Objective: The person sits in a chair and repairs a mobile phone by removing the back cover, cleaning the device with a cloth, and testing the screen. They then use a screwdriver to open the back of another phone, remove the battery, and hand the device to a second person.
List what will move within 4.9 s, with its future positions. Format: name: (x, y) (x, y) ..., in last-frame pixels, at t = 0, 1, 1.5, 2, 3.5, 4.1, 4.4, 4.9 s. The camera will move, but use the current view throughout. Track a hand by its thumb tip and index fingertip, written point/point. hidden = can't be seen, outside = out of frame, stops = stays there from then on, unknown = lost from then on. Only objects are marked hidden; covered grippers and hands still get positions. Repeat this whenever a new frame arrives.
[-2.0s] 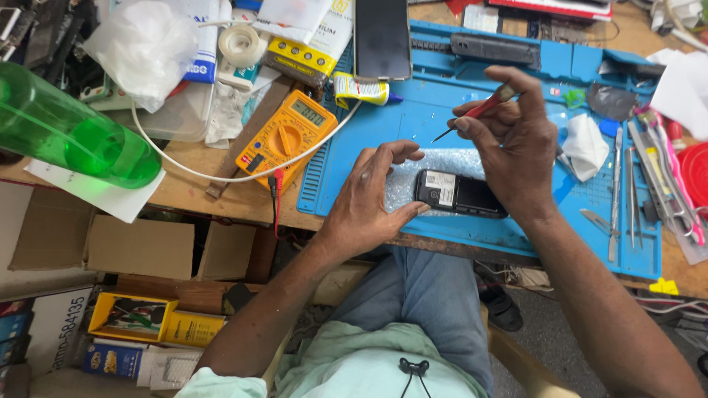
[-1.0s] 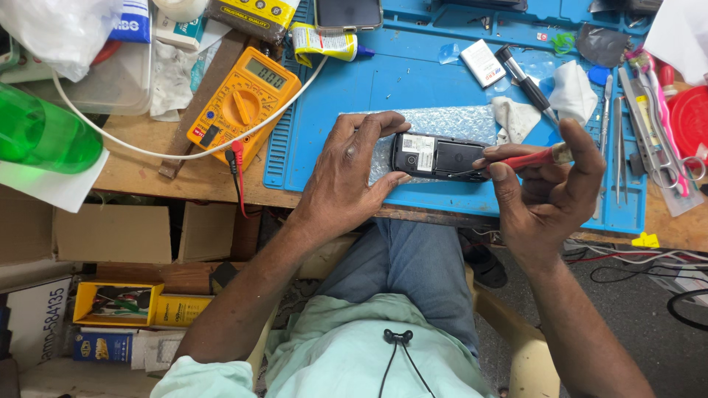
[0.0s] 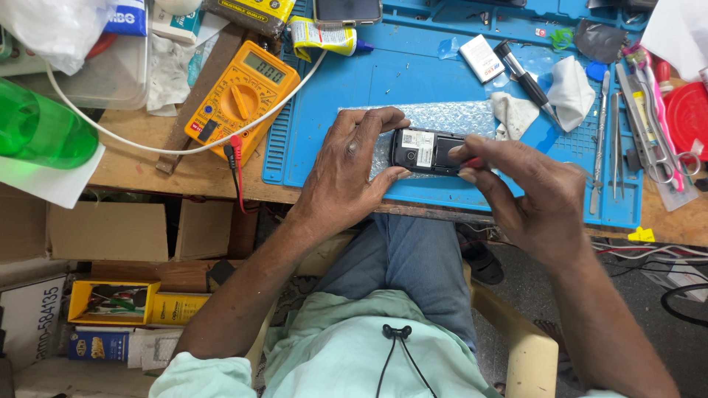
red-handled screwdriver: (473, 164) (478, 161) (477, 157) (460, 140) (467, 136) outside outside (685, 240)
left hand: (406, 176)/(398, 115) (407, 175)/(400, 114) (402, 176)/(421, 127) (396, 166)/(409, 118) (391, 157)/(407, 116) outside outside outside
right hand: (466, 175)/(476, 141) (460, 171)/(476, 135) (462, 162)/(474, 127) (453, 147)/(457, 111) (453, 145)/(477, 103) (698, 238)/outside (646, 254)/(663, 230) (628, 248)/(646, 219)

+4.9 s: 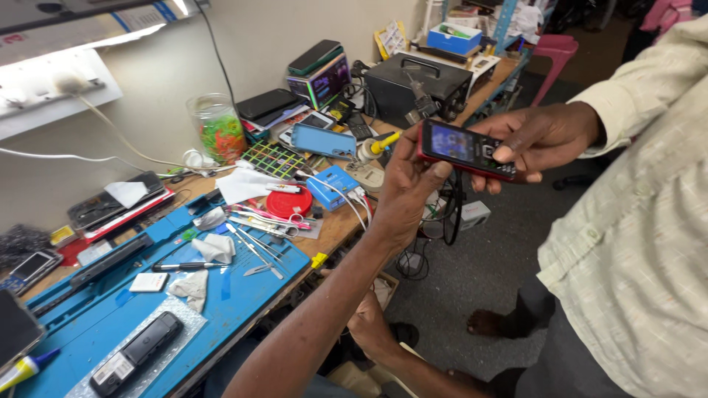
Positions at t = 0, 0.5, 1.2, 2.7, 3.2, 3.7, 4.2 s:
red-handled screwdriver: (329, 277) (332, 284) (312, 277) (289, 275) (271, 288) outside hidden
red and black keypad phone: (469, 151) (210, 246) (198, 292) (198, 289) (190, 292) (182, 298) (176, 286)
left hand: (445, 161)/(432, 121) (193, 233)/(228, 206) (235, 297)/(215, 266) (234, 297)/(204, 266) (201, 290)/(212, 272) (192, 289)/(203, 273) (178, 290)/(190, 272)
right hand: (329, 300)/(325, 279) (326, 293)/(325, 266) (306, 282)/(306, 255) (283, 281)/(279, 256) (271, 302)/(257, 286) outside/(256, 385) outside

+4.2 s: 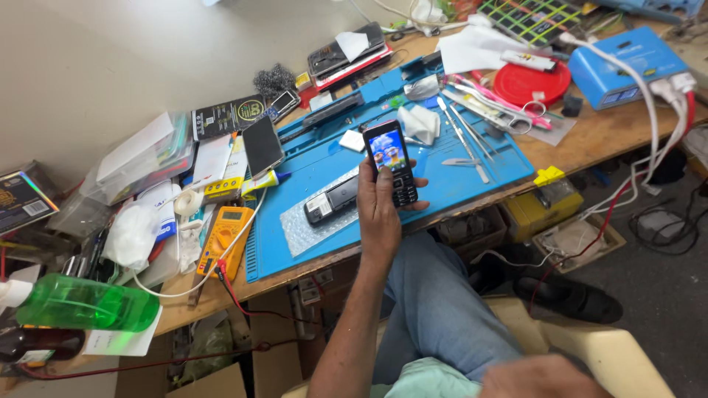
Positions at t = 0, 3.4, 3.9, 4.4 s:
red and black keypad phone: (391, 164) outside outside hidden
left hand: (383, 170)/(395, 157) outside outside outside

